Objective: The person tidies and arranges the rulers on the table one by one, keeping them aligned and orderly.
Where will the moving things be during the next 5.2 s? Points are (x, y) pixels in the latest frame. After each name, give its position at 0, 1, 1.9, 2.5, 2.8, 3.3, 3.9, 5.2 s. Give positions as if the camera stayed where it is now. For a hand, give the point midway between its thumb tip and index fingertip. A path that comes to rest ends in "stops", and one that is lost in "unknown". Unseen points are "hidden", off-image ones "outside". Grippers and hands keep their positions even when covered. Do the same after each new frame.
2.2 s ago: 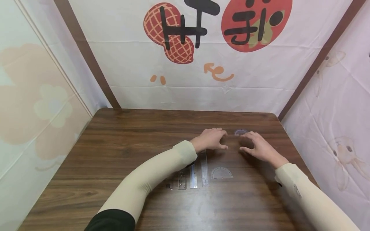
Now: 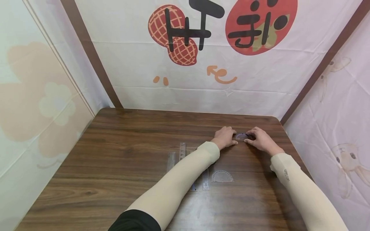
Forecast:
purple-tinted transparent protractor: (242, 137) (240, 137) (238, 136) (236, 137) (235, 140) (236, 147) (239, 157) (244, 176)
left hand: (229, 137) (229, 138) (227, 136) (224, 137) (223, 140) (225, 146) (229, 157) (233, 177)
right hand: (238, 137) (236, 138) (234, 136) (233, 138) (233, 141) (234, 148) (236, 157) (241, 176)

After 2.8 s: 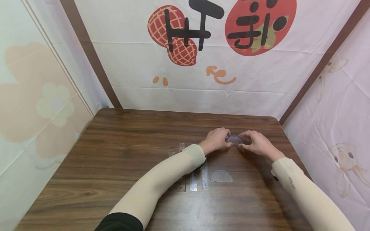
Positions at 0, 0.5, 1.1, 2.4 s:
purple-tinted transparent protractor: (235, 140) (235, 147) (239, 157) (245, 175)
left hand: (223, 140) (225, 146) (228, 157) (232, 177)
right hand: (232, 141) (233, 148) (236, 157) (241, 176)

